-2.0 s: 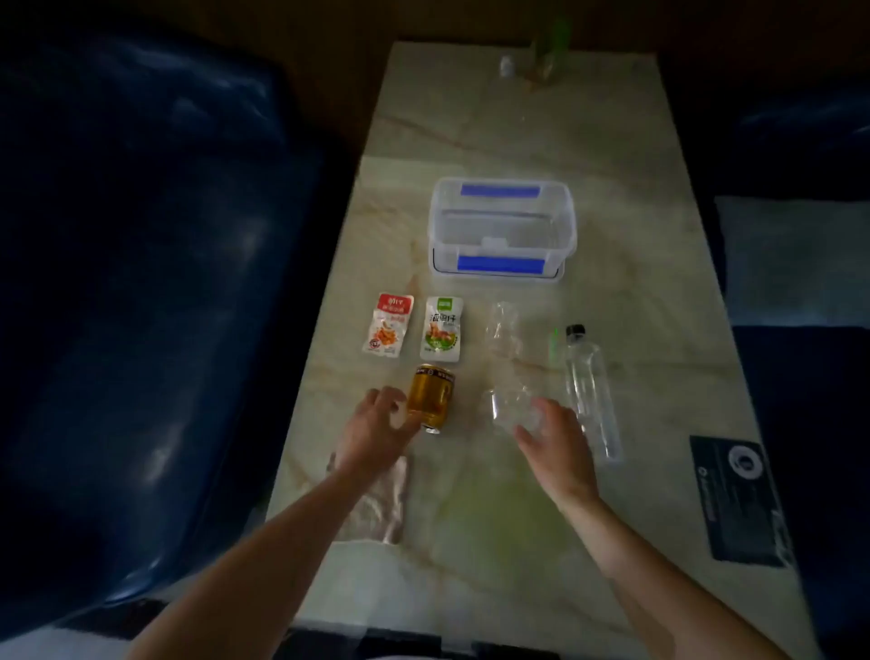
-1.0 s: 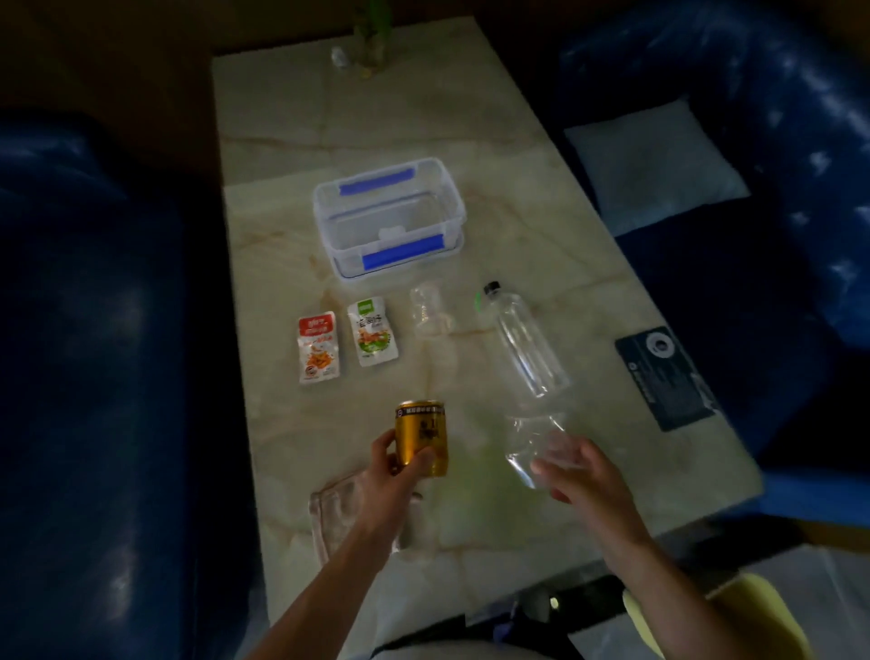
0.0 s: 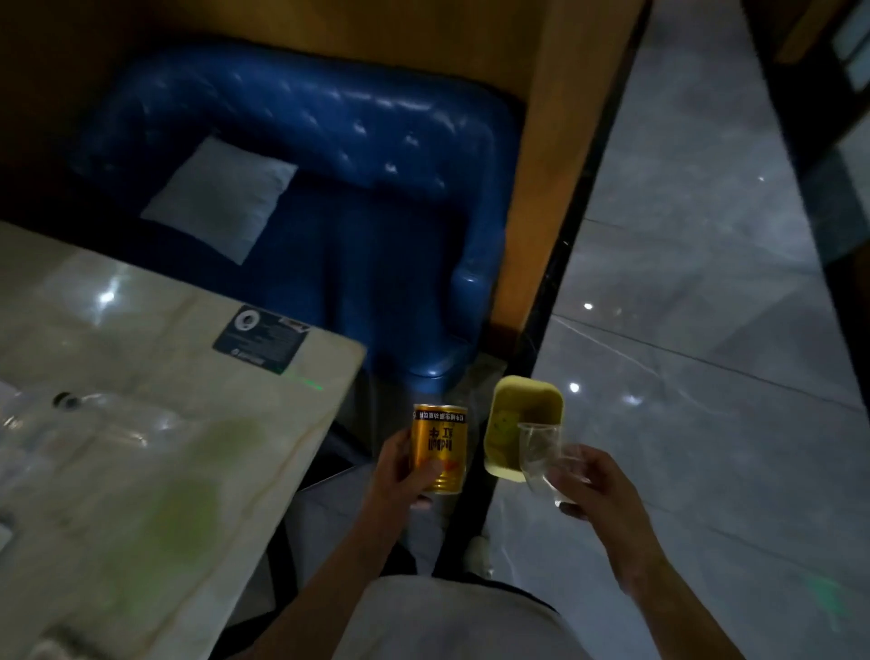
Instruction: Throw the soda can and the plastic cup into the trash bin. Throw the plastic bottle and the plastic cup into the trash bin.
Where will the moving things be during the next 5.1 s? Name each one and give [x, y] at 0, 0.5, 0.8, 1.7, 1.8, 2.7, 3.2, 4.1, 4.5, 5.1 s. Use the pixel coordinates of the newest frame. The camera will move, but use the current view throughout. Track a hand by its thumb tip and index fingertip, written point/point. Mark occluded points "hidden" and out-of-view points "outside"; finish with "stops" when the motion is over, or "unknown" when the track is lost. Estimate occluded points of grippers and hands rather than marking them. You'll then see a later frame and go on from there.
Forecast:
gold soda can: [439, 448] [511, 411] [511, 382] [513, 432] [509, 434] [507, 438] [505, 432] [505, 432] hidden hidden
clear plastic cup: [545, 456] [614, 459] [596, 426] [538, 436] [534, 432] hidden hidden hidden hidden hidden
left hand: [443, 467]/[423, 432] [511, 418]/[502, 395] [515, 386]/[501, 371] [521, 433]/[509, 440] [517, 434]/[504, 445] [511, 446]/[508, 453] [532, 390]/[522, 398] [433, 422]/[425, 402] [390, 548]/[373, 531] outside
right hand: [551, 470]/[560, 452] [616, 465]/[623, 454] [597, 424]/[603, 421] [536, 436]/[548, 437] [533, 433]/[543, 435] [517, 442]/[519, 449] [555, 395]/[551, 394] [537, 400]/[524, 384] [457, 468]/[440, 458] [298, 571]/[287, 564]

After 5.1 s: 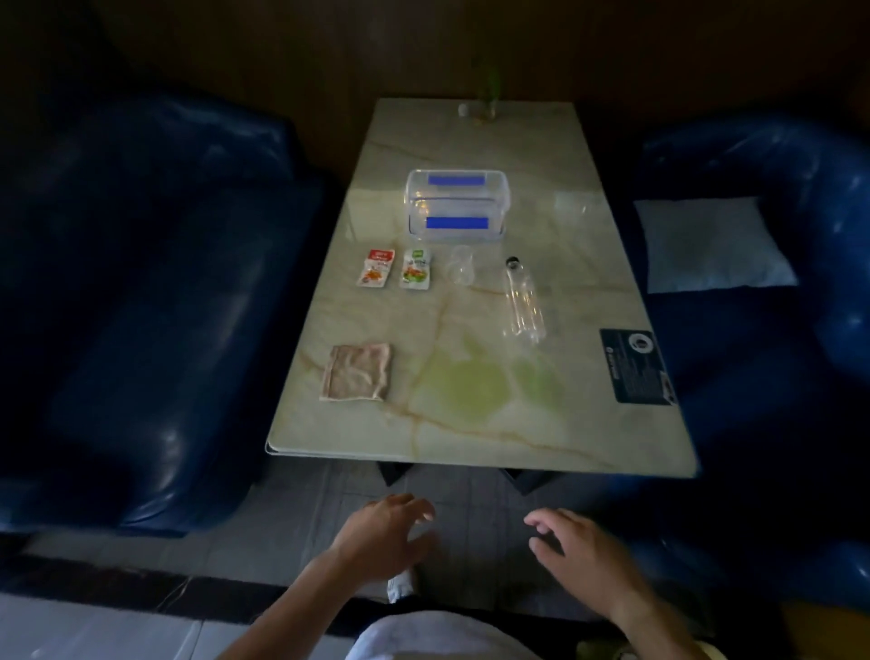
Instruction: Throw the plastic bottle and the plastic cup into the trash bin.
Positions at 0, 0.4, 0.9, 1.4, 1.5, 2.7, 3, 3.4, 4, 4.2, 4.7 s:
clear plastic cup: [461, 265] [461, 265] [461, 265] [461, 265] [461, 265] [459, 293] [449, 325] [478, 383] [589, 545] [651, 626] outside
clear plastic bottle with black cap: [523, 299] [523, 299] [523, 299] [523, 299] [523, 299] [529, 324] [529, 351] [540, 451] outside outside outside
left hand: [434, 527]/[434, 507] [395, 444]/[397, 435] [427, 355]/[424, 355] [446, 302]/[441, 301] [448, 294]/[442, 292] [446, 308]/[445, 312] [432, 347]/[433, 348] [453, 400]/[451, 405] [562, 542]/[556, 547] [614, 616]/[612, 620] outside
right hand: [525, 531]/[518, 513] [482, 455]/[480, 443] [510, 359]/[507, 353] [529, 306]/[544, 299] [523, 304]/[544, 298] [525, 320]/[544, 331] [522, 357]/[534, 368] [531, 464]/[531, 472] outside outside outside

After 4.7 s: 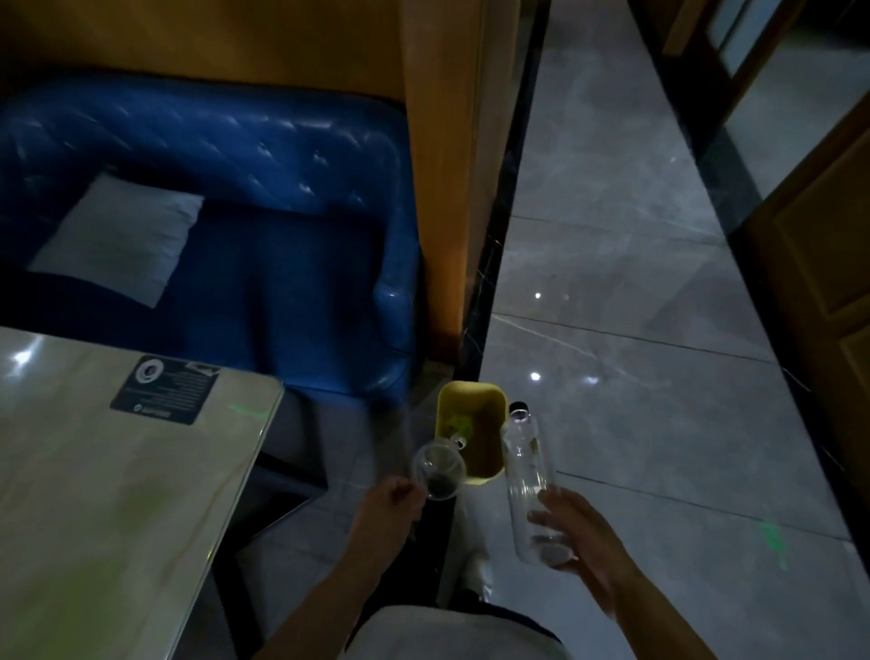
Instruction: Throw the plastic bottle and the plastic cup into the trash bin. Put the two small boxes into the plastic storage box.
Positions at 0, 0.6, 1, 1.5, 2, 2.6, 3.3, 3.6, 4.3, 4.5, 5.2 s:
clear plastic cup: [439, 469] [448, 408] [454, 414] [463, 438] hidden hidden hidden hidden hidden hidden hidden
clear plastic bottle with black cap: [533, 484] [515, 430] [503, 439] [496, 421] hidden hidden [479, 462] [479, 462] [479, 462] [479, 462] hidden
left hand: [418, 494]/[420, 500] [432, 427]/[431, 431] [437, 429]/[439, 431] [455, 439]/[451, 445] [458, 449]/[456, 451] [462, 451]/[461, 453] [462, 447]/[459, 448] [454, 417]/[453, 418] [410, 400]/[409, 400] [398, 428]/[397, 423] [329, 623]/[314, 605]
right hand: [539, 491]/[538, 489] [519, 431]/[523, 440] [505, 431]/[516, 440] [492, 426]/[506, 426] [477, 443]/[477, 437] [469, 462]/[477, 451] [476, 450]/[478, 438] [479, 431]/[479, 431] [469, 399]/[458, 385] [465, 414]/[451, 395] [378, 535]/[361, 528]

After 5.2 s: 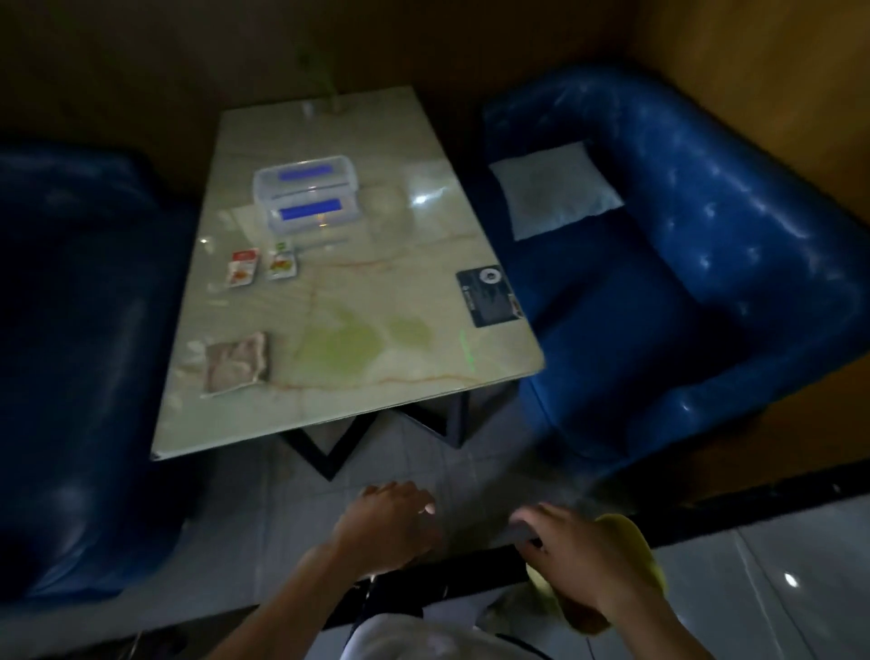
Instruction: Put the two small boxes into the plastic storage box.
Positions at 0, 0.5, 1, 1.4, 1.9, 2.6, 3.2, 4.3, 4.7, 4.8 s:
red and white snack packet: [242, 268] [242, 268] [242, 268] [242, 268] [242, 268] [245, 266] [247, 265] [272, 178] [295, 190] [297, 198]
green and white snack packet: [281, 261] [281, 261] [281, 261] [281, 261] [281, 261] [281, 257] [285, 263] [320, 171] [329, 187] [328, 192]
left hand: [436, 529]/[435, 506] [278, 474]/[282, 462] [226, 407]/[229, 401] [243, 348]/[242, 354] [249, 301]/[243, 305] [249, 269]/[229, 267] [252, 270]/[234, 265] [269, 178]/[267, 178] [293, 190]/[289, 188] [295, 197]/[290, 196]
right hand: [514, 537]/[506, 515] [350, 465]/[349, 448] [313, 394]/[316, 386] [322, 331]/[323, 327] [318, 279]/[319, 278] [278, 264]/[301, 260] [280, 270]/[296, 264] [325, 176]/[326, 174] [330, 187]/[335, 184] [333, 188]/[338, 187]

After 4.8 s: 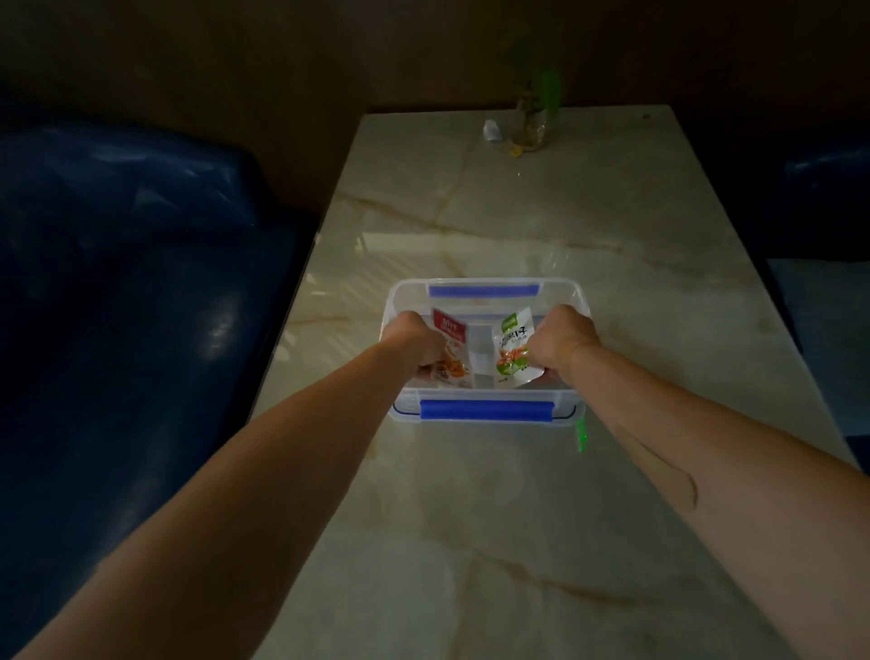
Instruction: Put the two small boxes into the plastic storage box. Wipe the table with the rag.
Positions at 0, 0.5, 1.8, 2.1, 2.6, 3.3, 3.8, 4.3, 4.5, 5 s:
left hand: [445, 344]/[437, 343] [447, 346]/[438, 328] [461, 376]/[459, 326] [457, 348]/[462, 328] [377, 567]/[392, 549] outside outside outside outside outside
right hand: [530, 348]/[536, 338] [522, 364]/[528, 313] [502, 366]/[504, 334] [504, 353]/[504, 344] [462, 644]/[466, 610] outside outside outside outside outside

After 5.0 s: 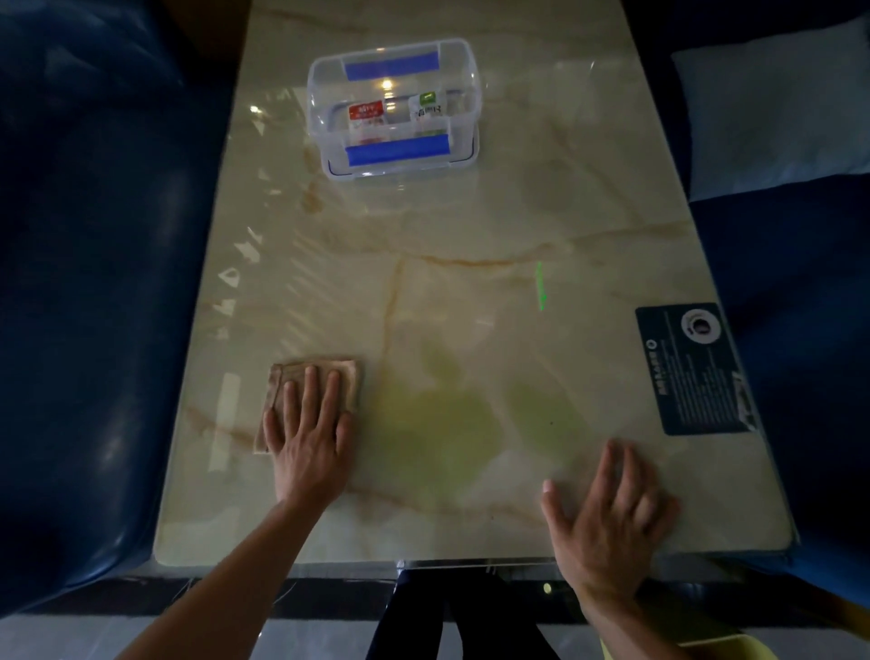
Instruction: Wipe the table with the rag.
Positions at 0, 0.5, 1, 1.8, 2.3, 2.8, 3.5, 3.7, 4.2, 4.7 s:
pinkish-brown rag: [310, 406] [444, 350] [545, 357] [475, 399] [348, 412] [336, 481] [621, 446] [636, 454] [495, 494] [249, 498]
left hand: [343, 414]/[328, 371] [485, 372]/[490, 333] [567, 390]/[597, 354] [455, 433]/[502, 420] [346, 458]/[361, 407] [386, 495]/[348, 450] [705, 510]/[689, 441] [691, 527]/[699, 471] [476, 559]/[519, 526] [236, 552]/[256, 502]
right hand: [550, 485]/[618, 447] [547, 483]/[615, 449] [549, 482]/[616, 450] [563, 486]/[628, 452] [571, 486]/[629, 451] [579, 485]/[631, 454] [715, 508]/[755, 476] [724, 493]/[749, 462] [566, 529]/[578, 495] [539, 513]/[571, 480]

